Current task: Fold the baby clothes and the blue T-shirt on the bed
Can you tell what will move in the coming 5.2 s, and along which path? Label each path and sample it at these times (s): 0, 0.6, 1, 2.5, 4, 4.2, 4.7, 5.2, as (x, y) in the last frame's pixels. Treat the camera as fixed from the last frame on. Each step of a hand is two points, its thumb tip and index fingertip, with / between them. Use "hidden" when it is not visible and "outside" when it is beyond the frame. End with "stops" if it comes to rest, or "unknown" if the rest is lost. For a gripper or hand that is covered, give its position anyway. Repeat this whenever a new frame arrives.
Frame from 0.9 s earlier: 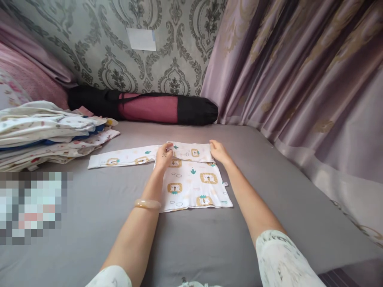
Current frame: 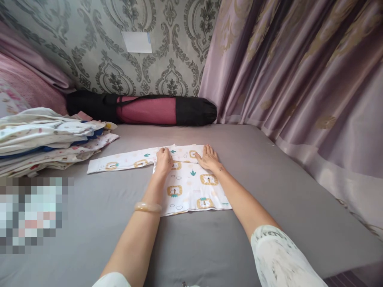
left hand: (168, 158)/(170, 152) (174, 158)/(176, 156) (172, 153)/(172, 150) (108, 163)/(91, 169) unknown

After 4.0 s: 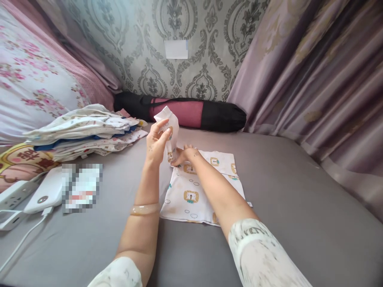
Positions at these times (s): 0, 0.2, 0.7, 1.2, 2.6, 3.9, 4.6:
right hand: (171, 167)/(177, 149) (178, 159)/(180, 145) (226, 149)/(210, 152) (214, 156)/(215, 153) (220, 157)/(219, 151) (220, 161)/(225, 155) (221, 159)/(227, 154)

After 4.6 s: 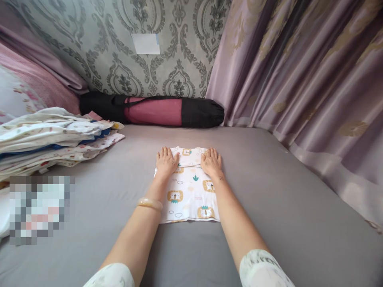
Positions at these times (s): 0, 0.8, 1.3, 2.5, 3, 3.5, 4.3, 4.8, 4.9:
left hand: (177, 154)/(168, 149) (183, 156)/(177, 149) (187, 159)/(185, 151) (178, 155)/(169, 149) (174, 154)/(165, 149) (178, 175)/(177, 161) (183, 215)/(182, 216) (165, 215)/(174, 211) (157, 213)/(168, 210)
right hand: (204, 154)/(209, 149) (196, 156)/(199, 148) (190, 159)/(191, 151) (195, 157)/(199, 149) (204, 157)/(208, 150) (200, 179)/(199, 165) (218, 226)/(208, 214) (235, 213)/(221, 209) (236, 212)/(222, 209)

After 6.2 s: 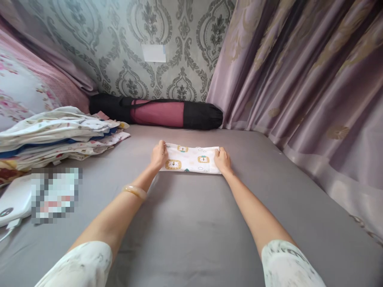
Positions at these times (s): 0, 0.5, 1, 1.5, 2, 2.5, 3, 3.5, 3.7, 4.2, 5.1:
left hand: (165, 146)/(166, 145) (167, 144)/(167, 144) (168, 146)/(166, 142) (177, 146)/(173, 142) (187, 155)/(187, 149) (185, 154)/(178, 147) (176, 153)/(170, 148) (174, 153)/(167, 147) (176, 151)/(169, 145) (179, 154)/(174, 148) (187, 155)/(183, 147)
right hand: (217, 151)/(217, 152) (215, 149)/(217, 151) (215, 150)/(217, 152) (211, 148)/(212, 145) (190, 157)/(187, 150) (193, 156)/(195, 149) (203, 155)/(208, 149) (207, 154)/(213, 150) (206, 153)/(210, 148) unknown

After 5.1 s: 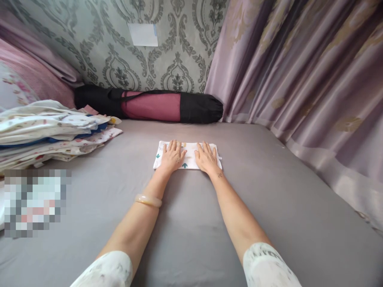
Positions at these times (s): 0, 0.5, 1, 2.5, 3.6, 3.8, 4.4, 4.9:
left hand: (184, 152)/(180, 143) (188, 155)/(186, 147) (175, 148)/(178, 142) (154, 144)/(153, 138) (149, 143)/(149, 137) (150, 143)/(150, 138) (152, 143)/(153, 139) (154, 144)/(155, 139)
right hand: (196, 151)/(197, 144) (194, 153)/(195, 146) (184, 152)/(185, 145) (169, 150)/(173, 143) (156, 152)/(159, 144) (163, 152)/(167, 144) (174, 150)/(177, 142) (178, 151)/(181, 144)

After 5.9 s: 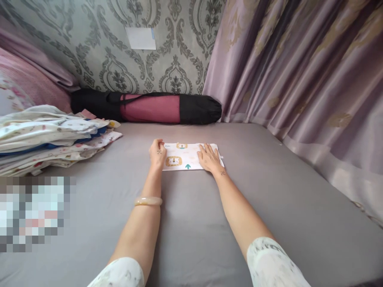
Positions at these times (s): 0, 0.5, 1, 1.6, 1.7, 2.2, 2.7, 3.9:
white baby shirt with lion print: (190, 157) (190, 157) (190, 157) (190, 156) (191, 157) (190, 157) (191, 155) (192, 173)
left hand: (161, 145)/(164, 141) (170, 146)/(174, 143) (181, 152)/(178, 145) (175, 146)/(177, 144) (175, 147)/(176, 146) (174, 148)/(174, 146) (172, 144)/(174, 142) (157, 191)/(176, 182)
right hand: (199, 152)/(200, 145) (204, 149)/(205, 143) (205, 151)/(206, 145) (207, 147)/(206, 146) (207, 147)/(205, 145) (206, 148)/(204, 145) (211, 146)/(209, 143) (230, 187)/(210, 180)

